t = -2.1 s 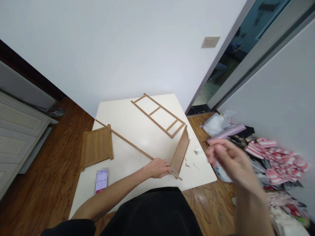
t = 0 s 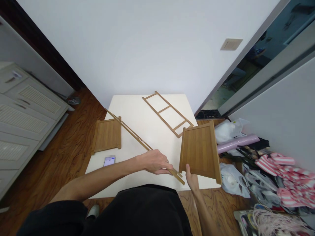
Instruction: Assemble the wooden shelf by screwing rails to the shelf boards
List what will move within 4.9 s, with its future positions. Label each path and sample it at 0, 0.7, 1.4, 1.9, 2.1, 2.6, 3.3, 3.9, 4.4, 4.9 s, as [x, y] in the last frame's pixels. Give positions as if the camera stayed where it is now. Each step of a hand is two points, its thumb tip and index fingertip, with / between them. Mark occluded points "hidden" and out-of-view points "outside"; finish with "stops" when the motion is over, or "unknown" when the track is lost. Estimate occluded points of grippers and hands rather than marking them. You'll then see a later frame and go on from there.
wooden ladder-shaped side frame: [138, 138] [93, 137] [88, 172] [94, 185] [97, 185] [96, 188] [95, 190] [108, 185] stops
wooden shelf board: [199, 151] [164, 165] [162, 160] [162, 153] stops
left hand: [170, 172]/[169, 169] [167, 139]/[162, 139] [158, 145]/[155, 146] [160, 151]/[156, 154] [160, 154]/[156, 158] [160, 156]/[156, 160] [161, 160]/[156, 164] [164, 172]/[159, 175] [166, 175]/[162, 174] [167, 179]/[162, 179]
right hand: [188, 164]/[184, 166] [171, 178]/[172, 180] [172, 171]/[175, 171] [172, 156]/[169, 153] [168, 157]/[167, 155] [164, 158]/[163, 157] [166, 159]/[168, 152] [167, 170]/[167, 168] [170, 173]/[167, 171] [176, 172]/[171, 169]

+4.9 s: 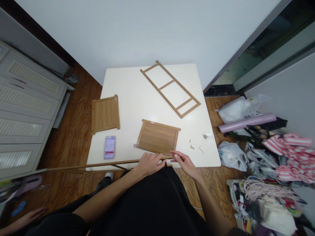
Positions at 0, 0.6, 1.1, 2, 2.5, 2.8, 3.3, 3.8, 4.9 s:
wooden ladder-shaped side frame: [106, 167] [105, 173] [107, 170] [103, 169] [102, 169] [101, 169] [102, 167] [112, 169] [104, 176]
wooden shelf board: [157, 138] [157, 138] [155, 137] [164, 125] [175, 122] [169, 124] [162, 126] stops
left hand: [165, 160]/[159, 160] [167, 166]/[162, 164] [168, 173]/[167, 164] [166, 167]/[162, 164] [163, 167]/[160, 163] [163, 168]/[160, 164] [162, 166]/[161, 155] [161, 164]/[164, 152] [165, 164]/[159, 165]
right hand: [174, 154]/[169, 151] [168, 145]/[176, 144] [171, 144]/[173, 145] [175, 137]/[176, 134] [170, 139]/[168, 138] unknown

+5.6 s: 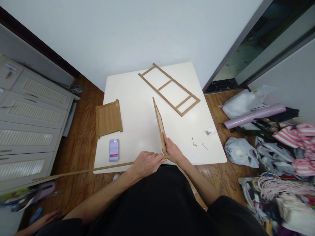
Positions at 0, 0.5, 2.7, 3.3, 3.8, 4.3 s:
wooden ladder-shaped side frame: [103, 168] [103, 168] [107, 170] [109, 175] stops
left hand: [164, 159]/[158, 160] [164, 159]/[158, 160] [168, 164]/[169, 156] [167, 161]/[168, 157] [167, 162]/[169, 157] [168, 164]/[168, 150]

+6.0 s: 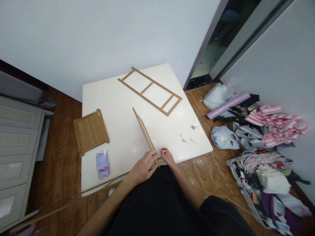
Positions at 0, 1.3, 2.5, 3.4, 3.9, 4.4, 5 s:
wooden ladder-shaped side frame: [96, 189] [91, 197] [86, 205] [86, 204] [85, 203] stops
wooden shelf board: [145, 133] [139, 133] [139, 141] [138, 140] [135, 140] stops
small metal hex key: [192, 140] [186, 148] [157, 177] [156, 176] [153, 180] [154, 176] [155, 174]
right hand: [161, 150]/[161, 149] [185, 148]/[186, 148] [160, 170]/[159, 170] [159, 170]/[158, 171] [159, 169]/[161, 169] stops

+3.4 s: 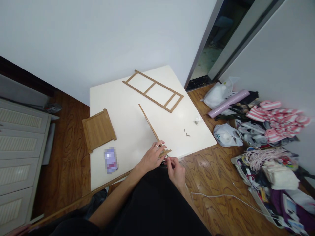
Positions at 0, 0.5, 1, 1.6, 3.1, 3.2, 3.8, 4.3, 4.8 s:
right hand: [168, 158]/[167, 160] [168, 156]/[169, 158] [169, 156]/[168, 157] [169, 158]/[170, 157] [165, 162]/[165, 159] [165, 162]/[164, 159] [171, 158]/[176, 153] [171, 156]/[173, 156] [167, 159]/[166, 161]

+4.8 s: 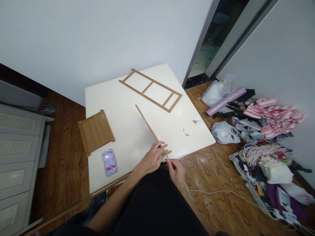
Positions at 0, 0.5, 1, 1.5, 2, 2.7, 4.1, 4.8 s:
wooden ladder-shaped side frame: [103, 190] [102, 189] [126, 177] stops
small metal hex key: [168, 161] [168, 161] [170, 160] [170, 160] [169, 168] [170, 160] [167, 163] [168, 160]
left hand: [160, 153]/[169, 145] [162, 152]/[167, 150] stops
right hand: [167, 161]/[166, 162] [167, 159]/[165, 162] [169, 160]/[168, 161] [172, 159]/[170, 159] [171, 163]/[171, 161] [170, 161]/[170, 161] [171, 158]/[169, 160] [171, 162]/[170, 156]

